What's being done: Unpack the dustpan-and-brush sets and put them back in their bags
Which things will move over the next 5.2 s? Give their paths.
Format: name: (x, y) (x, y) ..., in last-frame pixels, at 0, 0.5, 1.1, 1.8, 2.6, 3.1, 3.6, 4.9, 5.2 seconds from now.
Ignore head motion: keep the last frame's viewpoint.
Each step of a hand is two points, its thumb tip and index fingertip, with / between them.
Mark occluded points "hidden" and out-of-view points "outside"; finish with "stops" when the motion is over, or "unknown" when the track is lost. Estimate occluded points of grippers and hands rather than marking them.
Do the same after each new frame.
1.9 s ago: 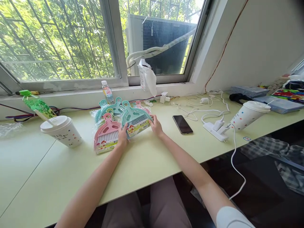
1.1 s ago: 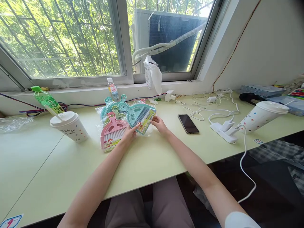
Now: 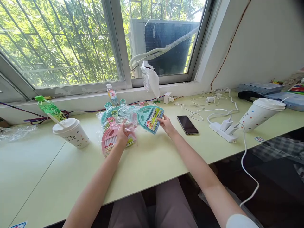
teal dustpan: (149, 118) (149, 118) (142, 126) (148, 135) (150, 140) (150, 142) (150, 138) (152, 144) (155, 147)
small teal brush: (150, 118) (150, 118) (142, 125) (148, 133) (150, 137) (152, 138) (168, 120) (162, 131) (157, 141)
clear plastic bag: (127, 118) (109, 121) (102, 126) stops
colorful paper label strip: (155, 120) (155, 120) (149, 125) (156, 121) (163, 117) stops
left hand: (123, 121)/(127, 118) (117, 120)/(126, 118) (139, 127)/(138, 128) (142, 129)/(141, 134) (142, 129)/(143, 138) (144, 129)/(147, 135) (141, 129)/(140, 137) (141, 134)/(139, 141) (144, 135)/(143, 140)
right hand: (157, 118)/(158, 115) (157, 119)/(158, 115) (151, 124)/(151, 120) unknown

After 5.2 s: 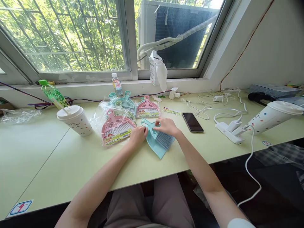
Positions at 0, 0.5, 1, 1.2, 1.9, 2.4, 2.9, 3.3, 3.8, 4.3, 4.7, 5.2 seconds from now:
teal dustpan: (157, 142) (161, 142) (161, 140) (161, 139) (156, 127) (150, 125) (154, 127) (151, 124) (144, 121) (143, 121) (144, 121) (142, 116)
small teal brush: (160, 136) (162, 140) (162, 138) (162, 137) (156, 126) (150, 124) (154, 126) (151, 123) (143, 119) (143, 119) (144, 119) (142, 115)
colorful paper label strip: (172, 111) (172, 111) (172, 111) (172, 111) (172, 111) (170, 113) (170, 114) (170, 115) (149, 118) (151, 121) (152, 123) (150, 118)
left hand: (147, 128)/(146, 134) (147, 132)/(149, 130) (145, 133)/(150, 131) (145, 132)/(150, 132) (152, 127)/(143, 118) (144, 123)/(138, 117) (147, 126)/(145, 121) (145, 125)/(142, 118) (141, 122)/(135, 117) (143, 123)/(135, 117) (144, 126)/(135, 116) (143, 122)/(132, 112)
right hand: (154, 128)/(156, 127) (155, 133)/(158, 132) (152, 133)/(154, 131) (152, 133)/(154, 131) (167, 113)/(166, 109) (169, 115)/(169, 115) unknown

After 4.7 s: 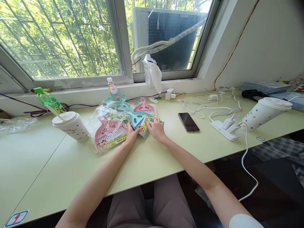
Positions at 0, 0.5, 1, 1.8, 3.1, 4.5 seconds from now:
clear plastic bag: (101, 118) (101, 118) (101, 118) (101, 118) (113, 118) (122, 107)
colorful paper label strip: (146, 125) (143, 120) (142, 120) (145, 122) (147, 119) (144, 120)
left hand: (141, 128)/(132, 119) (139, 125)/(128, 115) (137, 124)/(128, 115) (138, 125)/(129, 115) (125, 122)/(126, 124) (127, 120)/(129, 118)

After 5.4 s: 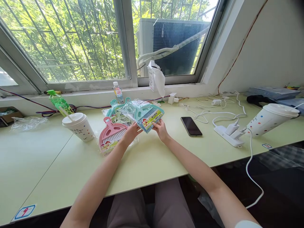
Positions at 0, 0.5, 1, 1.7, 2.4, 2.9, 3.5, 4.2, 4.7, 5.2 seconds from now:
teal dustpan: (147, 117) (144, 118) (147, 118) (143, 119) (145, 117) (146, 118) (140, 124) stops
small teal brush: (147, 115) (144, 116) (147, 116) (143, 118) (145, 117) (146, 118) (140, 122) stops
clear plastic bag: (134, 111) (132, 114) (131, 114) (130, 114) (136, 114) (137, 115) (138, 122) stops
colorful paper label strip: (152, 119) (150, 120) (151, 120) (148, 122) (150, 120) (151, 120) (146, 127) (146, 126) (147, 125) (146, 123)
left hand: (138, 123)/(142, 119) (141, 125)/(145, 123) (133, 122)/(123, 114) unknown
right hand: (152, 122)/(154, 118) (150, 124)/(151, 118) (150, 123)/(152, 118) (149, 125)/(150, 119) (150, 124)/(152, 119) (150, 124)/(151, 119) (145, 130)/(146, 122) stops

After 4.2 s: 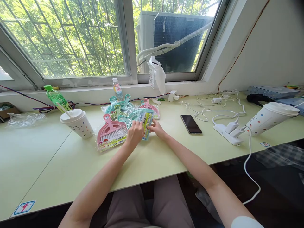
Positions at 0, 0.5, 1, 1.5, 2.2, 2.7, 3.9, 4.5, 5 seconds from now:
teal dustpan: (141, 120) (141, 120) (140, 121) (138, 122) (139, 119) (147, 115) (145, 114) (140, 116) (143, 119)
small teal brush: (141, 118) (141, 118) (140, 119) (138, 119) (139, 117) (148, 114) (145, 114) (140, 116) (143, 119)
clear plastic bag: (138, 118) (138, 118) (137, 119) (135, 120) (136, 117) (143, 114) (145, 114) (141, 118) (143, 120)
colorful paper label strip: (146, 124) (147, 122) (147, 121) (145, 123) (146, 121) (152, 118) (150, 118) (144, 120) (145, 123)
left hand: (142, 127)/(144, 124) (147, 129)/(145, 129) (149, 131)/(147, 133) (146, 126)/(143, 119) (144, 126)/(146, 118) (136, 120)/(117, 116) (147, 125)/(143, 121) (135, 123)/(137, 121) (139, 126)/(139, 123)
right hand: (146, 127)/(146, 120) (146, 127)/(146, 120) (146, 128)/(145, 121) (145, 130)/(143, 122) (145, 127)/(145, 120) (151, 119)/(153, 115) (150, 120)/(152, 116) (156, 119)/(153, 113) (157, 116)/(153, 115)

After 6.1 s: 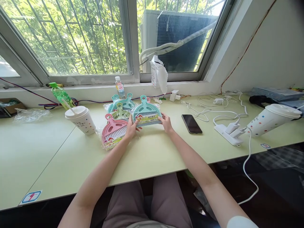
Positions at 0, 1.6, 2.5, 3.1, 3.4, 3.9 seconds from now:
teal dustpan: (146, 113) hidden (169, 108) stops
small teal brush: (146, 113) hidden (169, 108) stops
clear plastic bag: (146, 115) hidden (169, 109) stops
colorful paper label strip: (147, 118) hidden (171, 112) stops
bagged pink dustpan-and-brush set: (114, 132) (114, 132) (122, 131) (138, 118) (138, 117) (138, 114)
left hand: (140, 120)/(136, 114) (137, 128)/(141, 127) (143, 130)/(146, 121) (128, 116)/(121, 113) (133, 117)/(133, 117) (134, 119)/(131, 113)

